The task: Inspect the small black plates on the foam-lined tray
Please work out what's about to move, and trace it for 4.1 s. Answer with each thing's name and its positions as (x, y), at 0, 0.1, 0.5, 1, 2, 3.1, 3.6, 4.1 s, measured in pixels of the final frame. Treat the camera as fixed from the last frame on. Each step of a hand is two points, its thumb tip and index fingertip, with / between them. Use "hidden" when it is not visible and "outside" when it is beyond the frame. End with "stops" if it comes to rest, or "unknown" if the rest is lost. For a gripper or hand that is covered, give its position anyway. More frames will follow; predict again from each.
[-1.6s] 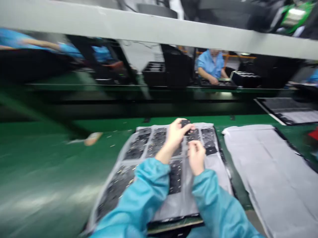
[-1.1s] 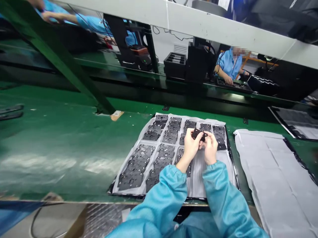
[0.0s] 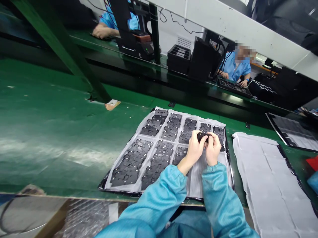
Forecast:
left hand: (205, 136)/(201, 134) (206, 137)/(201, 135) (206, 137)/(202, 135) (205, 136)/(201, 133) (209, 138)/(208, 135) stops

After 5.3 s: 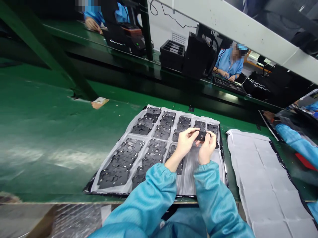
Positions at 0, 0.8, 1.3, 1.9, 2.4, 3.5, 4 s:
small black plate: (201, 136) (197, 137) (198, 138) (160, 175) (174, 180) (174, 177) (174, 177)
left hand: (199, 132)/(200, 130) (195, 131)/(196, 131) (194, 132)/(198, 131) (154, 168)/(155, 161) (169, 174)/(170, 168) (143, 183)/(149, 168) (162, 180)/(162, 168)
right hand: (208, 134)/(207, 134) (204, 134)/(200, 133) (204, 136)/(201, 133) (198, 133)/(194, 132) (198, 132)/(195, 132) (195, 133)/(193, 133) (194, 133)/(193, 133)

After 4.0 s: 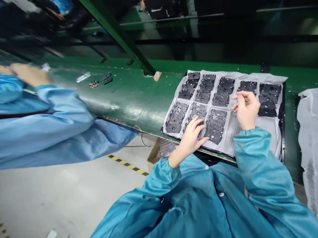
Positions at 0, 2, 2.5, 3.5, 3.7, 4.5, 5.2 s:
small black plate: (265, 68) hidden hidden (230, 87) (227, 88) (222, 83) (227, 87)
small black plate: (267, 112) (267, 112) (267, 112) (269, 109) (272, 107) (263, 84) (270, 104)
left hand: (204, 136)/(203, 127) (280, 76)/(289, 59) (270, 69)/(277, 43) (232, 91)/(227, 81) (229, 91)/(225, 81) (222, 84)/(223, 82) (227, 90)/(227, 89)
right hand: (239, 94)/(237, 94) (241, 98)/(241, 96) (240, 97)/(237, 95) (263, 115)/(265, 108) (268, 109)/(269, 104) (257, 84)/(254, 83) (246, 99)/(244, 94)

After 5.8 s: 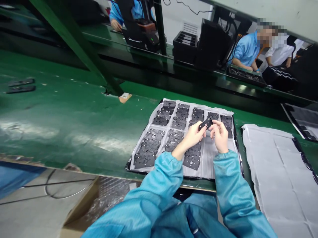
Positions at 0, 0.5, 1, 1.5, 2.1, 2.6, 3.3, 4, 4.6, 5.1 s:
small black plate: (206, 124) (209, 128) (208, 128) (209, 129) (207, 125) (210, 127) (212, 130) (206, 128) stops
left hand: (207, 127)/(206, 128) (209, 131)/(206, 133) (209, 131)/(208, 133) (209, 131)/(207, 133) (207, 128)/(204, 130) (211, 130)/(206, 132) (213, 132)/(210, 133) (203, 124)/(207, 124) (204, 127)/(207, 123) (204, 128)/(207, 123)

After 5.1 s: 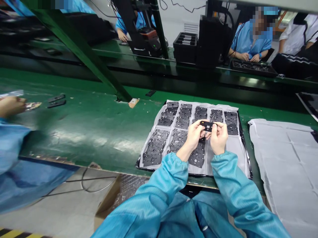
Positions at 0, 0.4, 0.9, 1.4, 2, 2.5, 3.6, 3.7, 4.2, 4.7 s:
small black plate: (208, 126) (207, 127) (205, 127) (212, 125) (218, 131) (223, 130) (215, 130) (213, 129) stops
left hand: (205, 127)/(208, 122) (202, 121)/(207, 121) (200, 122)/(204, 122) (204, 123)/(206, 120) (200, 123)/(201, 121) (202, 124)/(203, 124) (207, 129)/(206, 121) (210, 131)/(209, 122) (213, 131)/(209, 123) (214, 132)/(210, 125)
right hand: (214, 126)/(215, 125) (213, 125)/(214, 125) (207, 127)/(210, 124) (222, 123)/(221, 123) (238, 124)/(233, 122) (221, 133)/(221, 128) (213, 135)/(214, 126) (213, 134)/(213, 126) stops

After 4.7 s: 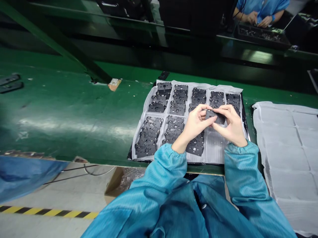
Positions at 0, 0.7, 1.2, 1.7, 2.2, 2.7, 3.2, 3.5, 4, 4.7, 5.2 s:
left hand: (216, 120)/(211, 111) (216, 119)/(210, 106) (216, 119)/(210, 111) (217, 119)/(210, 110) (218, 121)/(212, 108) (217, 119)/(211, 109) (216, 118)/(209, 111) (215, 117)/(208, 106) (202, 109)/(195, 101) (211, 114)/(206, 110) (211, 123)/(210, 121)
right hand: (213, 123)/(213, 112) (213, 122)/(213, 111) (213, 122)/(214, 111) (213, 123)/(213, 112) (213, 125)/(214, 114) (214, 122)/(218, 109) (212, 123)/(217, 111) (213, 123)/(217, 110) (221, 114)/(220, 108) (218, 118)/(219, 116) (222, 117)/(221, 118)

